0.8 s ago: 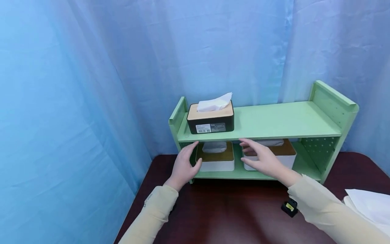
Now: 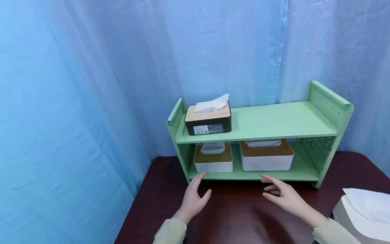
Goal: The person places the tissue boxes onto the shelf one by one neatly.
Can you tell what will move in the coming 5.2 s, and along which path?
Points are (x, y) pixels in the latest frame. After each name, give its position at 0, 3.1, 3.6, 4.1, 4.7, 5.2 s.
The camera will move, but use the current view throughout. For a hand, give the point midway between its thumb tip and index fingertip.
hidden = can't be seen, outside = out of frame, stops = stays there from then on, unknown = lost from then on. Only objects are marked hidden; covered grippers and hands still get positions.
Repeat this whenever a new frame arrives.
cream-white rounded tissue box: (372, 220) hidden hidden hidden (296, 204) (279, 202)
left hand: (212, 179) (266, 197) (269, 199) (273, 200) (275, 203) (263, 198)

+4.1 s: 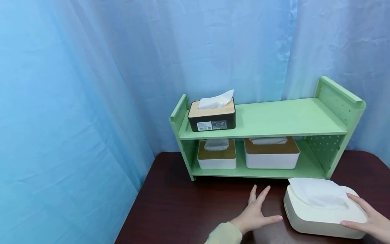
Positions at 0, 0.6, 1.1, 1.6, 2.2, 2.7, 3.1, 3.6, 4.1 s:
cream-white rounded tissue box: hidden (301, 203) (283, 201) (272, 201) (264, 201) (262, 202) (261, 202) (262, 203) (263, 197)
left hand: (277, 199) (279, 202) (267, 196) (257, 198) (249, 200) stops

